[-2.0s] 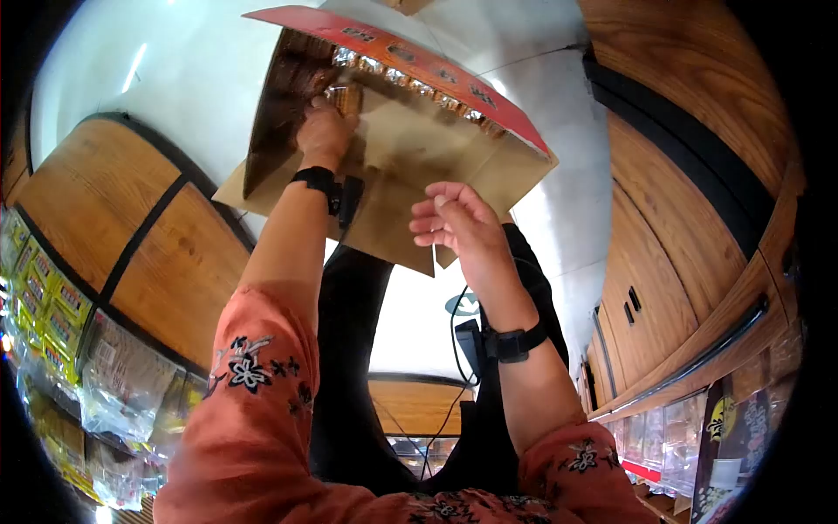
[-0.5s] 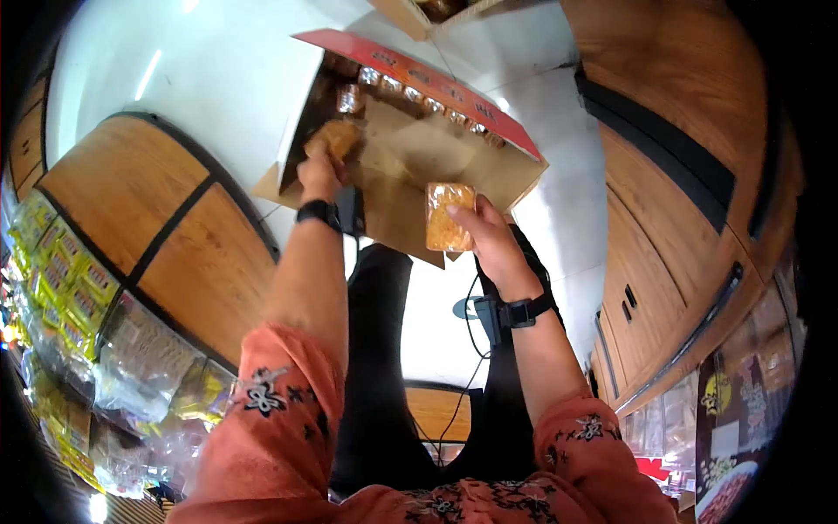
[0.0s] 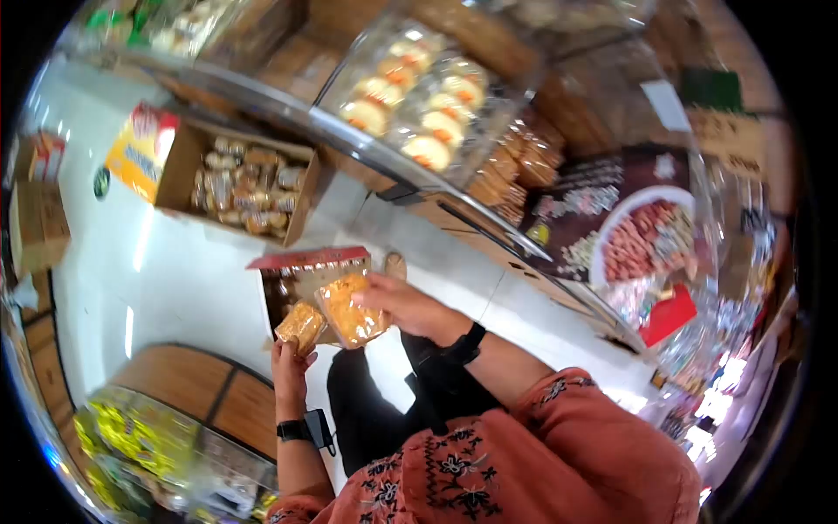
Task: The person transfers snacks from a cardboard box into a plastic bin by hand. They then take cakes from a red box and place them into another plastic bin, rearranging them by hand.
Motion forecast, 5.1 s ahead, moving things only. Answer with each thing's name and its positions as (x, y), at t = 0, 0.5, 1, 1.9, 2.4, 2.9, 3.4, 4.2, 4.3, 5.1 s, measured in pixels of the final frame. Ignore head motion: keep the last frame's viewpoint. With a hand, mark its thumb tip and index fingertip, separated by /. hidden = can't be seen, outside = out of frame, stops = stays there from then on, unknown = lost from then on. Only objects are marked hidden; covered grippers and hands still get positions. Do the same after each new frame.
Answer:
wrapped pack of golden crackers: (350, 309) (545, 193) (516, 185) (521, 188) hidden hidden hidden hidden hidden hidden
wrapped pack of golden crackers: (300, 326) (358, 288) (387, 291) (531, 210) (557, 197) (538, 206) (546, 208) hidden hidden hidden
wrapped pack of golden crackers: hidden hidden hidden hidden hidden hidden hidden (281, 316) (281, 316) (300, 307)
left hand: (291, 338)/(294, 333) (336, 316)/(334, 291) (371, 321)/(363, 297) (532, 222)/(503, 196) (547, 202)/(549, 168) (527, 196)/(534, 188) (536, 203)/(543, 185) (307, 342)/(296, 340) (301, 328)/(288, 326) (298, 300)/(290, 306)
right hand: (357, 290)/(343, 281) (565, 187)/(551, 181) (509, 179)/(520, 181) (532, 188)/(515, 191) (569, 247)/(562, 232) (543, 243)/(532, 236) (542, 244)/(533, 236) (341, 326)/(339, 323) (338, 320)/(337, 319) (342, 297)/(340, 300)

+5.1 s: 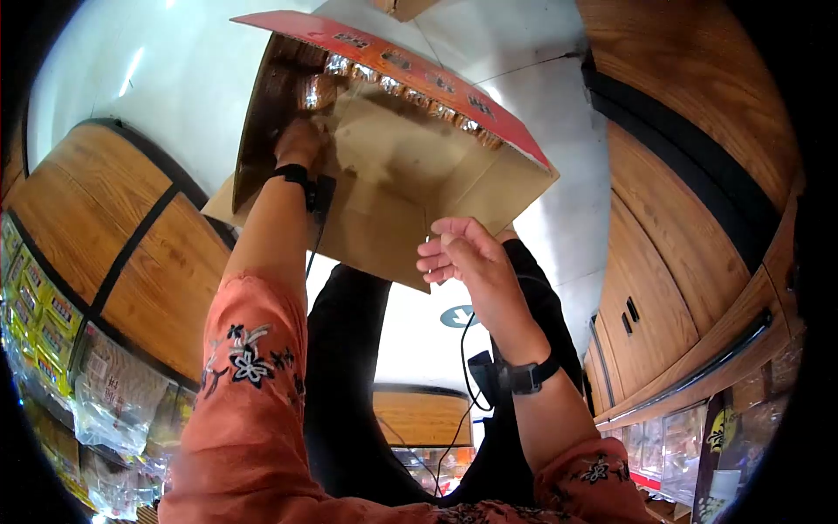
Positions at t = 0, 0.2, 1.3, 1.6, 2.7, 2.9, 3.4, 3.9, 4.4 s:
wrapped pack of golden crackers: (325, 166) (337, 163) (444, 276) outside hidden hidden hidden hidden hidden
wrapped pack of golden crackers: (316, 92) (316, 92) (322, 151) (299, 347) hidden hidden hidden hidden hidden
left hand: (327, 127)/(307, 126) (339, 151)/(326, 139) (315, 148)/(306, 151) (283, 367)/(267, 346) unknown
right hand: (451, 234)/(435, 229) (444, 227)/(431, 222) (467, 269)/(428, 244) outside unknown

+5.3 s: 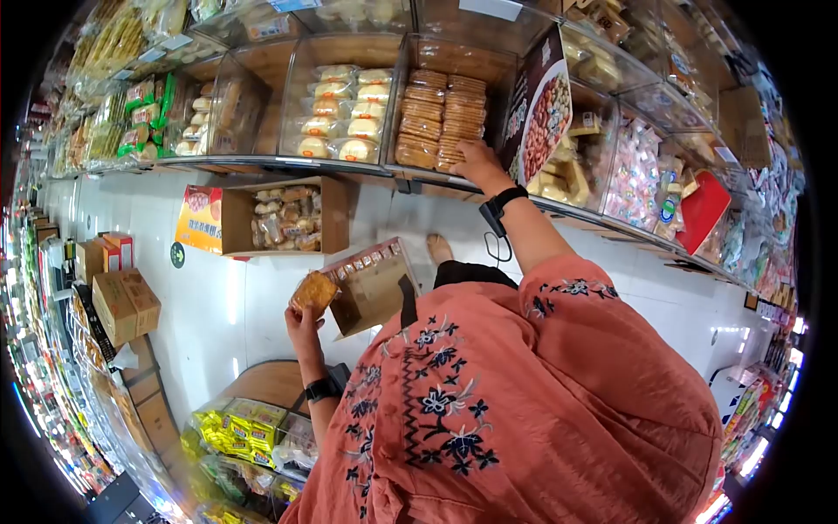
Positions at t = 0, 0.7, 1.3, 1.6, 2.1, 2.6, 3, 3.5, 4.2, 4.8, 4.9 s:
wrapped pack of golden crackers: (314, 292) (366, 204) (457, 191) (463, 194) (458, 195) (437, 137) (413, 144) (418, 144) (408, 150) stops
left hand: (308, 303)/(302, 301) (359, 221)/(349, 199) (432, 128)/(424, 137) (440, 153)/(420, 162) (438, 157)/(422, 165) (414, 117)/(412, 112) (376, 143)/(377, 138) (326, 223)/(324, 214) (305, 252)/(306, 242) (308, 259)/(306, 250) (309, 258)/(308, 250)
right hand: (455, 169)/(459, 149) (406, 202)/(398, 174) (465, 196)/(459, 177) (471, 202)/(469, 186) (466, 206)/(468, 190) (449, 155)/(455, 133) (420, 153)/(424, 129) (414, 158)/(417, 145) (411, 158)/(407, 138) (406, 157)/(402, 133) (406, 158)/(402, 133)

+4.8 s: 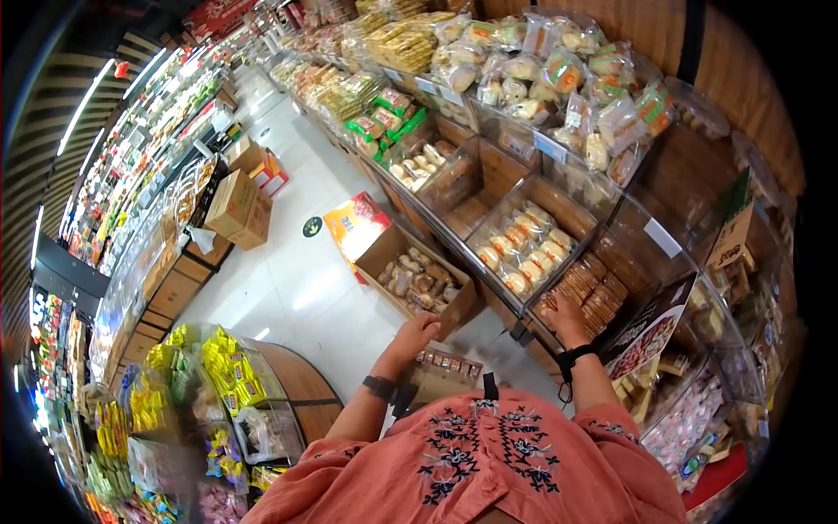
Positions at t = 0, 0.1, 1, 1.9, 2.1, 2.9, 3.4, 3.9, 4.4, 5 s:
wrapped pack of golden crackers: (549, 307) (549, 306) (547, 310) (555, 309) (556, 308) (555, 310) (553, 310) (562, 306) (570, 313) (571, 314)
left hand: (438, 325)/(439, 319) (439, 325)/(440, 320) (360, 355)/(364, 352) (331, 361)/(337, 359) (341, 360)/(346, 355) (402, 350)/(405, 347) (409, 356)/(411, 353) (424, 347)/(426, 344) (552, 312)/(564, 281) (562, 306)/(571, 295)
right hand: (545, 312)/(554, 294) (545, 313)/(554, 294) (547, 316)/(554, 300) (550, 319)/(559, 302) (546, 311)/(555, 294) (558, 320)/(569, 305) (553, 324)/(564, 306) (569, 311)/(581, 301) (578, 325)/(584, 314) (577, 337)/(590, 323)

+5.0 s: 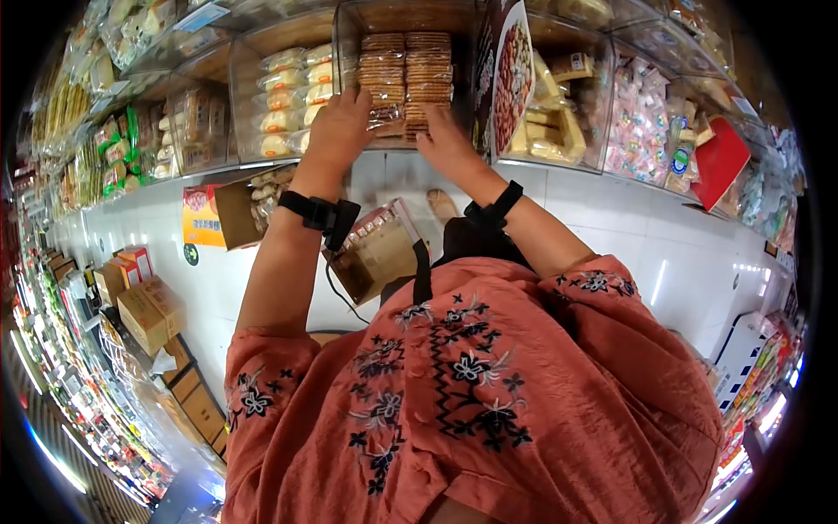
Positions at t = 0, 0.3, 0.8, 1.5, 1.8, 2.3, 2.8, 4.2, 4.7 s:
left hand: (367, 125)/(364, 105) (373, 122)/(378, 110) (376, 122)/(380, 110) (370, 131)/(369, 130) (375, 132)/(379, 125) (375, 130)/(377, 125) (389, 141)/(384, 131) (350, 343)/(357, 344) (333, 341)/(341, 341)
right hand: (420, 134)/(421, 107) (427, 141)/(423, 125) (433, 125)/(432, 118) (428, 121)/(439, 111) (430, 124)/(433, 116) (436, 132)/(429, 119) (431, 144)/(429, 133) (385, 266)/(392, 262) (401, 252)/(405, 251)

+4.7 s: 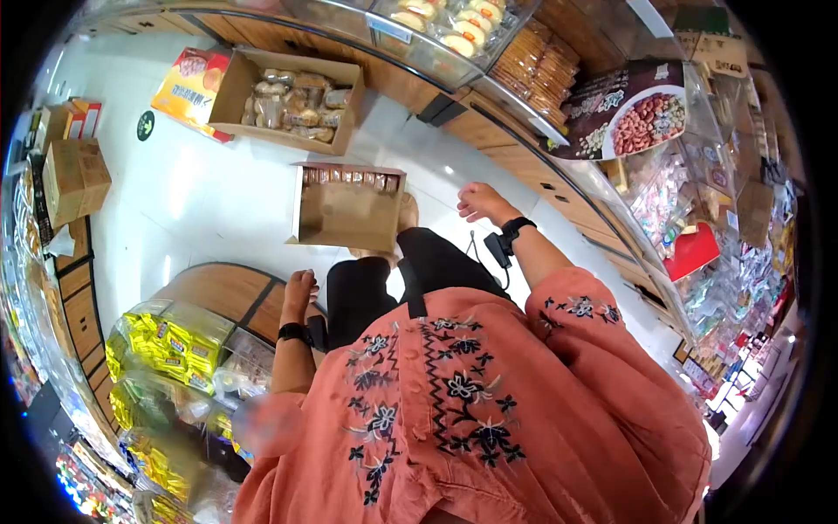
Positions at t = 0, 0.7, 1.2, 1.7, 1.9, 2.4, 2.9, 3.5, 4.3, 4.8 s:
left hand: (309, 270)/(314, 274) (277, 317)/(273, 318) (272, 314)/(273, 318) (279, 305)/(277, 309) (283, 293)/(284, 297) (281, 302)/(281, 306) (279, 315)/(283, 319) (296, 295)/(298, 299) (320, 262)/(320, 265) (320, 266)/(320, 269)
right hand: (460, 195)/(458, 198) (485, 248)/(482, 245) (486, 251)/(482, 249) (514, 276)/(510, 273) (516, 286)/(511, 283) (494, 277)/(491, 275) (471, 256)/(468, 256) (497, 157)/(475, 151) (503, 132)/(486, 114) (494, 125)/(477, 109)

